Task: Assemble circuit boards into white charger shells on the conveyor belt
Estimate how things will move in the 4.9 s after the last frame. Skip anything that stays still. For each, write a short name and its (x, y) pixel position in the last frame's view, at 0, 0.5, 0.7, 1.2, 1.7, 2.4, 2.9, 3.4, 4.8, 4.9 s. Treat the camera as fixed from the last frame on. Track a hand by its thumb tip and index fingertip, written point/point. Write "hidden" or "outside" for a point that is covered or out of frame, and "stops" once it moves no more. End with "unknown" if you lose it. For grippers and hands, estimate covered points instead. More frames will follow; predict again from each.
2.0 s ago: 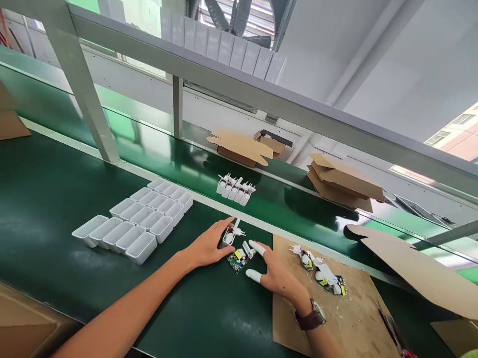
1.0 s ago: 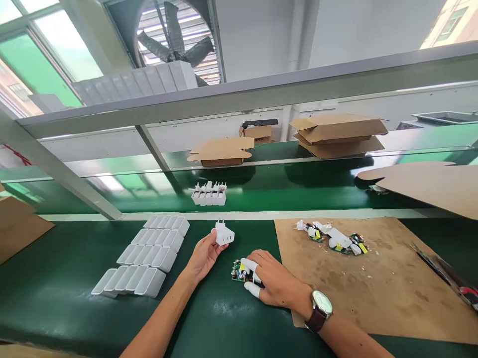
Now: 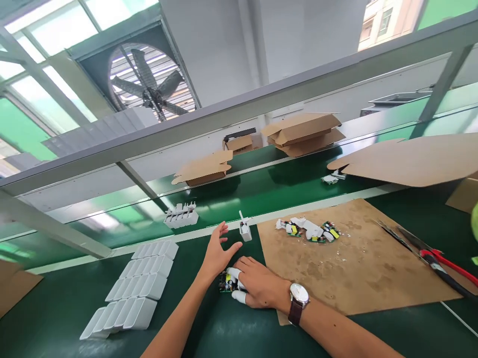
green circuit board with plug cap: (229, 281) (229, 282) (229, 282) (238, 268) (230, 263) (228, 266) (229, 266) (227, 267) (235, 273) (235, 273)
white charger shell: (140, 313) (140, 313) (153, 306) (217, 262) (224, 268) (225, 271) (226, 271) (226, 271) (235, 277) (234, 277)
green circuit board with plug cap: (332, 179) (332, 179) (332, 179) (332, 179) (332, 179) (332, 179) (332, 179) (332, 179) (258, 197) (263, 198)
left hand: (238, 240)/(226, 222) (134, 310)/(132, 305) (150, 312)/(150, 318) (225, 268)/(217, 258) (224, 274)/(221, 249) (225, 274)/(223, 253) (227, 275)/(224, 253) (228, 276)/(224, 254) (226, 288)/(228, 255) (226, 288)/(228, 255)
right hand: (235, 293)/(233, 280) (237, 288)/(221, 279) (236, 288)/(224, 280) (248, 272)/(231, 261) (241, 270)/(228, 249) (239, 275)/(224, 256) (238, 275)/(224, 254) (238, 275)/(222, 255) (253, 205)/(248, 198) unknown

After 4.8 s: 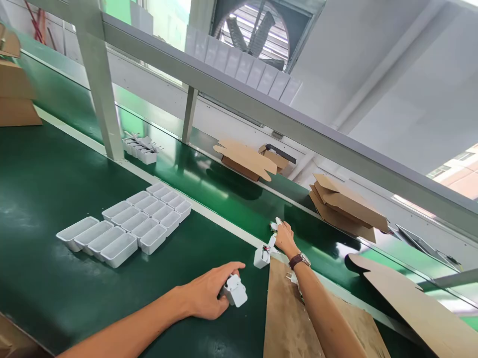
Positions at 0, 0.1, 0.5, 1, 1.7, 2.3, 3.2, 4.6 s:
green circuit board with plug cap: (237, 290) (236, 290) (237, 287) (234, 273) (241, 280) (236, 278) (238, 275) (235, 275)
white charger shell: (232, 292) (231, 293) (232, 287) (234, 288) (236, 285) (232, 286) (233, 287) (238, 283)
green circuit board with plug cap: (277, 226) (283, 232) (313, 262) (311, 307) stops
left hand: (220, 298)/(243, 269) (221, 298)/(243, 270) (225, 286)/(246, 263) (234, 276)/(236, 250) (237, 290)/(237, 245) (229, 266)/(231, 248) (232, 271)/(233, 247) (248, 302)/(244, 272)

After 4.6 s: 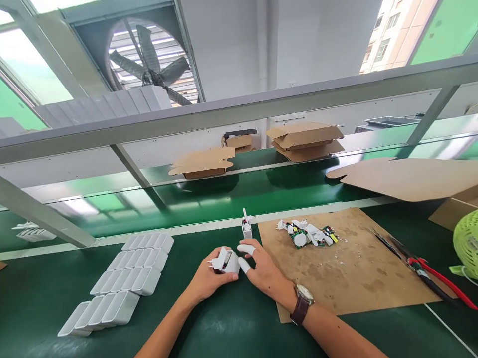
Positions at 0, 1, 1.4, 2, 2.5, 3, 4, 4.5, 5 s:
green circuit board with plug cap: (222, 260) (236, 225) stops
white charger shell: (230, 264) (236, 232) stops
green circuit board with plug cap: (300, 239) (300, 239) (300, 239) (300, 239) (291, 243) (242, 273) (241, 257) (236, 262) (235, 265)
white charger shell: (146, 280) (146, 280) (177, 268) (221, 252) (223, 258) (221, 261) (221, 261) (222, 263) (225, 265)
left hand: (237, 272)/(232, 252) (238, 241)/(231, 220) (161, 276)/(156, 263) (220, 258)/(217, 266) (224, 266)/(219, 270) (224, 271)/(219, 275) (208, 265)/(217, 245) (225, 272)/(221, 245) (224, 276)/(224, 247)
right hand: (244, 258)/(236, 247) (254, 245)/(249, 228) (250, 251)/(245, 245) (277, 248)/(263, 238) (295, 250)/(281, 242) (244, 287)/(234, 254) (251, 265)/(240, 245) (247, 269)/(235, 252) (250, 273)/(234, 255)

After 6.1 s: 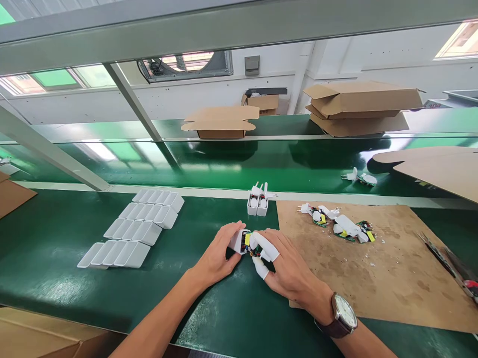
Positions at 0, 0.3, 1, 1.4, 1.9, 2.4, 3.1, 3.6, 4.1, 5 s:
green circuit board with plug cap: (250, 244) (251, 247) (232, 234) (234, 233) (237, 233) (233, 235) (252, 238) (247, 224) (235, 197) (244, 199)
white charger shell: (238, 241) (242, 245) (233, 240) (234, 240) (236, 242) (233, 241) (247, 243) (237, 234) (236, 206) (244, 209)
green circuit board with plug cap: (361, 178) (361, 178) (361, 178) (361, 178) (361, 178) (361, 178) (361, 178) (361, 178) (361, 178) (259, 176)
left hand: (236, 248)/(242, 223) (243, 253)/(248, 227) (235, 238)/(232, 214) (242, 244)/(218, 208) (238, 246)/(227, 214) (235, 239)/(234, 225) (248, 253)/(236, 222) (237, 243)/(229, 216) (239, 210)/(231, 193) (236, 217)/(238, 210)
right hand: (263, 254)/(251, 233) (258, 258)/(247, 235) (246, 250)/(233, 235) (248, 245)/(236, 232) (251, 249)/(237, 239) (246, 250)/(236, 239) (252, 235)/(242, 229) (250, 238)/(242, 229) (249, 254)/(237, 246) (260, 173)/(263, 167)

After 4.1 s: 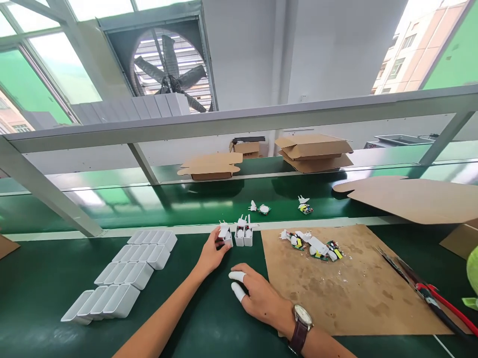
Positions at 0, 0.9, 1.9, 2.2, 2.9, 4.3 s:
green circuit board with plug cap: (260, 208) (244, 210) hidden hidden (304, 232) (304, 232)
green circuit board with plug cap: (305, 206) (305, 206) (276, 210) (298, 244) (253, 318) (244, 278)
white charger shell: (139, 274) (139, 274) (139, 274) (139, 274) (139, 274) (218, 266)
left hand: (228, 242)/(221, 227) (225, 249)/(227, 243) (223, 249)/(226, 245) (225, 251)/(228, 246) (183, 267)/(187, 255) (224, 274)/(220, 257)
right hand: (237, 283)/(227, 276) (245, 207)/(247, 202) (288, 214)/(282, 205) (308, 250)/(299, 237) (240, 272)/(243, 272) (249, 292)/(245, 264)

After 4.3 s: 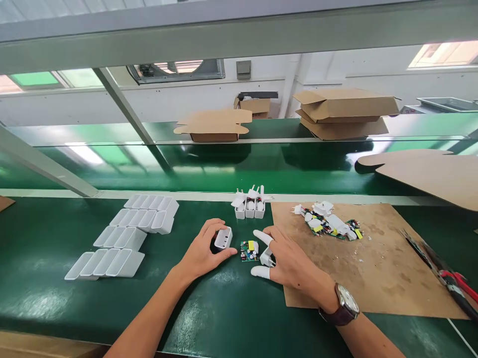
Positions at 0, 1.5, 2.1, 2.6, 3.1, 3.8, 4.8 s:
green circuit board with plug cap: (252, 252) (257, 236) (259, 233) (246, 245) stops
white charger shell: (223, 238) (234, 242) (238, 251) (231, 242) stops
left hand: (231, 246)/(226, 229) (236, 254)/(234, 239) (242, 271)/(239, 235) (231, 249)/(229, 229) (231, 247)/(236, 229) stops
right hand: (257, 264)/(253, 238) (265, 244)/(256, 227) (267, 239)/(263, 222) (260, 255)/(253, 235) (258, 257)/(248, 237) stops

